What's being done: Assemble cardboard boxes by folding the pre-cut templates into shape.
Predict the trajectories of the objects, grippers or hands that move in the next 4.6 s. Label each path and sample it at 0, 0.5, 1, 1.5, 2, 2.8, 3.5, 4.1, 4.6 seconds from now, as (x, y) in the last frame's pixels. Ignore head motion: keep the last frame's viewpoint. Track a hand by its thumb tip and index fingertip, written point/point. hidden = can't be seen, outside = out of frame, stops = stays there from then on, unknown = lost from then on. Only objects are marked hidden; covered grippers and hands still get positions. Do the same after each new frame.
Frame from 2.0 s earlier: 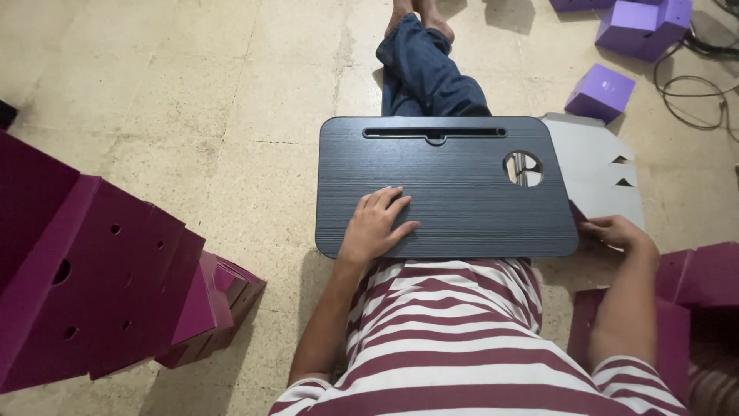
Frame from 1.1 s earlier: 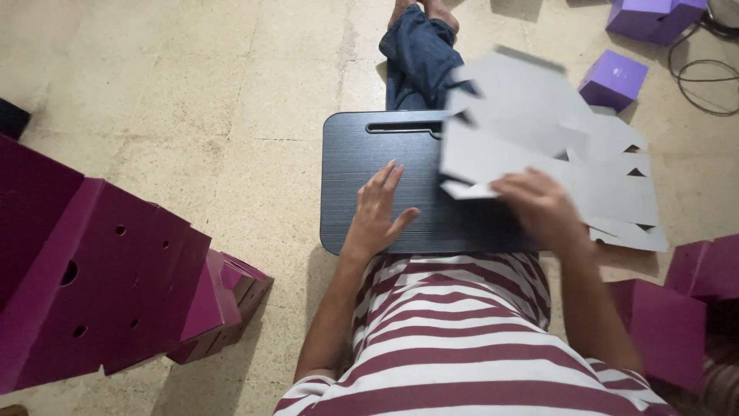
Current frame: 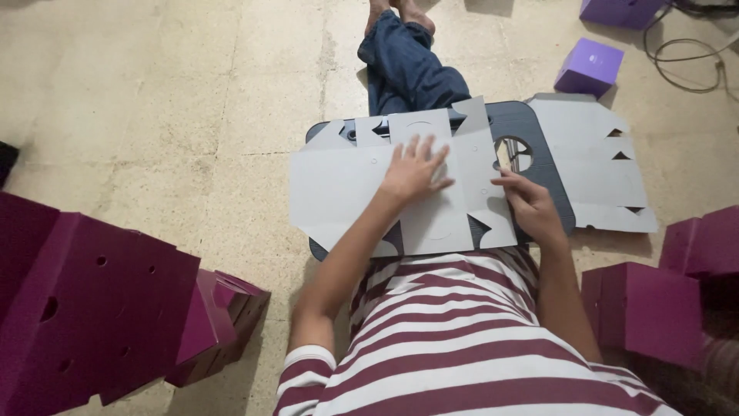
magenta and white cardboard box template: (398, 183) (390, 183) (390, 180) (388, 180) (386, 177) (385, 178) (384, 181) stops
left hand: (453, 182)/(449, 148) (444, 149)/(438, 120) (449, 174)/(457, 154) (452, 173)/(454, 154) (450, 173)/(452, 149) (451, 175)/(451, 150) (453, 176)/(453, 155) stops
right hand: (509, 188)/(492, 181) (477, 185)/(460, 174) (469, 198)/(468, 191) (471, 203)/(473, 202) (463, 164)/(468, 170) (459, 152)/(466, 154) (472, 209)/(476, 207) (465, 183)/(470, 185) (465, 153)/(466, 153)

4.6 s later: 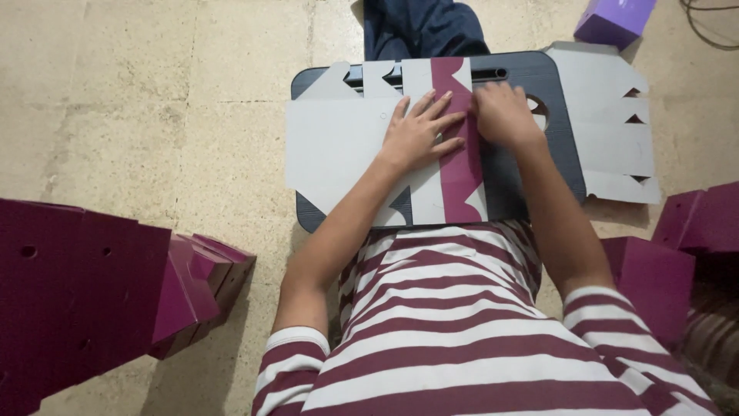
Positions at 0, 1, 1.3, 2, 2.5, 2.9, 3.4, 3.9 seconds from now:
magenta and white cardboard box template: (385, 142) (387, 140) (401, 133) stops
left hand: (464, 142)/(466, 116) (456, 122)/(457, 91) (473, 125)/(464, 79) (389, 69)/(404, 58) (410, 104)/(391, 69) (418, 119)/(434, 89) (436, 115)/(434, 87) (446, 120)/(441, 92)
right hand: (479, 108)/(479, 108) (502, 152)/(489, 132) (465, 187)/(500, 123) (418, 186)/(415, 133) (420, 184)/(412, 157) (419, 184)/(415, 161) (460, 172)/(465, 169) (455, 142)/(460, 141)

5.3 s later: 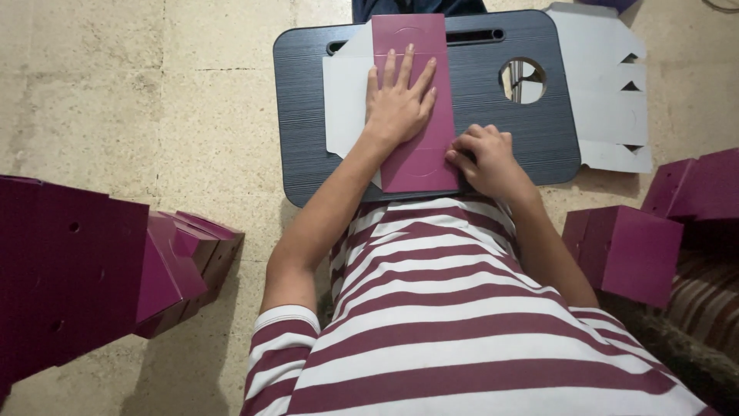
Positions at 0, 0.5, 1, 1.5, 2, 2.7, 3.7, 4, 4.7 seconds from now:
left hand: (435, 89)/(433, 57) (437, 92)/(436, 59) (438, 87)/(437, 55) (444, 73)/(432, 52) (394, 55)/(402, 51) (389, 25)/(405, 9) (459, 123)/(475, 88) (458, 135)/(468, 106) (448, 140)/(455, 123)
right hand: (448, 154)/(449, 154) (447, 55)/(450, 56) (445, 82)/(457, 87) (444, 166)/(444, 141) (432, 189)/(437, 130) (481, 168)/(468, 115) (486, 140)/(500, 107) (497, 136)/(516, 114) (425, 154)/(422, 115)

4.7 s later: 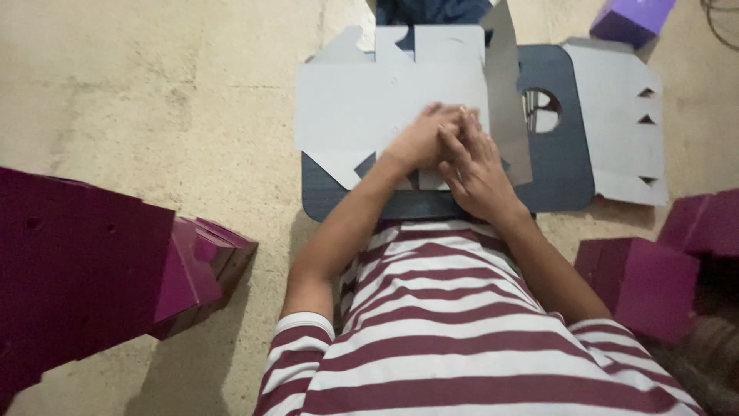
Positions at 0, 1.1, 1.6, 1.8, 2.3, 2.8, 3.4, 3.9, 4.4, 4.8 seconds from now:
magenta and white cardboard box template: (410, 106) (474, 110) (493, 108) (496, 108) (495, 122) (486, 127) (492, 120) stops
left hand: (461, 153)/(469, 138) (357, 42)/(385, 31) (437, 109)/(436, 88) (435, 116)/(438, 96) (434, 109)/(431, 105) (409, 82)/(402, 80) (415, 70)/(406, 75) (410, 78)/(407, 89) (408, 68)/(408, 73) (409, 76)/(409, 81)
right hand: (439, 164)/(438, 127) (463, 162)/(470, 132) (482, 150)/(513, 111) (499, 143)/(530, 107) (459, 175)/(443, 152) (457, 181)/(441, 163) (448, 179)/(443, 157) stops

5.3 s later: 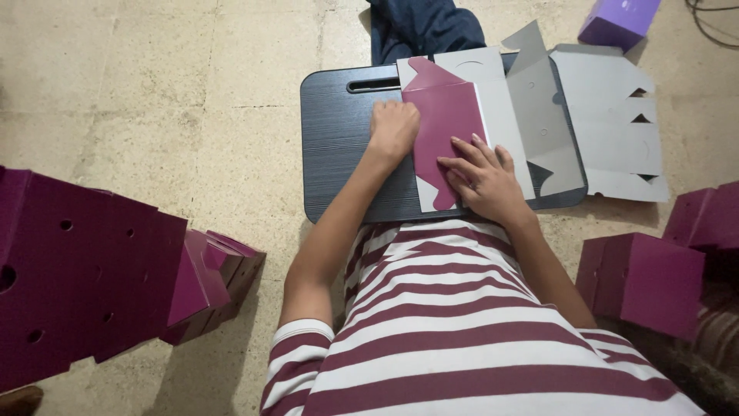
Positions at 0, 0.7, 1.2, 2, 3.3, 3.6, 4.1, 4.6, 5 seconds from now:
magenta and white cardboard box template: (483, 127) (480, 124) (481, 126) (457, 128) (391, 121) (397, 117) (392, 115) (388, 118) (381, 116)
left hand: (408, 115)/(408, 118) (414, 157)/(413, 160) (427, 186)/(417, 160) (418, 174)/(379, 138) (323, 157)/(285, 156) (319, 167)/(306, 155) (509, 228)/(502, 224) (458, 141)/(461, 175) (449, 141)/(459, 169)
right hand: (445, 178)/(437, 162) (443, 176)/(437, 160) (472, 152)/(468, 130) (425, 148)/(417, 110) (476, 175)/(474, 165) (487, 156)/(488, 154) (497, 150)/(489, 145) (483, 157)/(502, 125) (478, 157)/(496, 127)

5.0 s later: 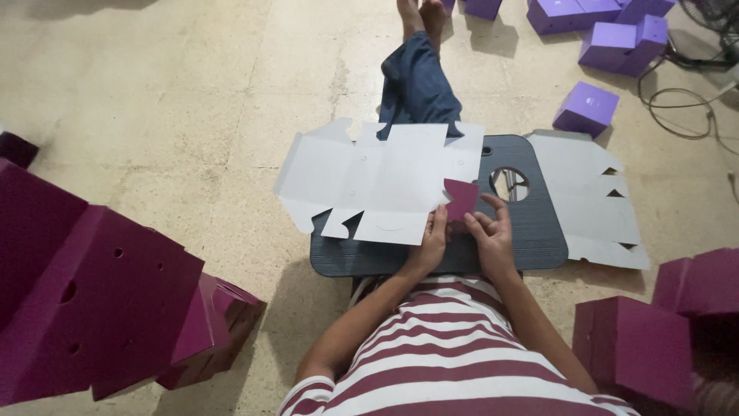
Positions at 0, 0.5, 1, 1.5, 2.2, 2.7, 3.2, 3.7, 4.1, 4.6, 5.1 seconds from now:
magenta and white cardboard box template: (383, 179) (402, 167) (400, 177) (394, 180) (408, 186) (410, 177) (408, 179) (418, 183) stops
left hand: (441, 202)/(451, 227) (442, 209)/(453, 227) (443, 213)/(452, 235) (452, 217)/(455, 251) (458, 233)/(461, 224) (440, 208)/(451, 217) (448, 210)/(454, 224) (467, 216)/(467, 235) (459, 215)/(468, 237) (458, 214)/(468, 239) (455, 209)/(463, 242)
right hand: (468, 217)/(483, 192) (475, 216)/(471, 233) (467, 221)/(462, 241) (461, 224)/(454, 245) (496, 221)/(504, 239) (490, 222)/(500, 241) (505, 215)/(499, 238) (477, 218)/(468, 241) (482, 218)/(472, 241) (480, 218)/(469, 242) (472, 222)/(461, 247)

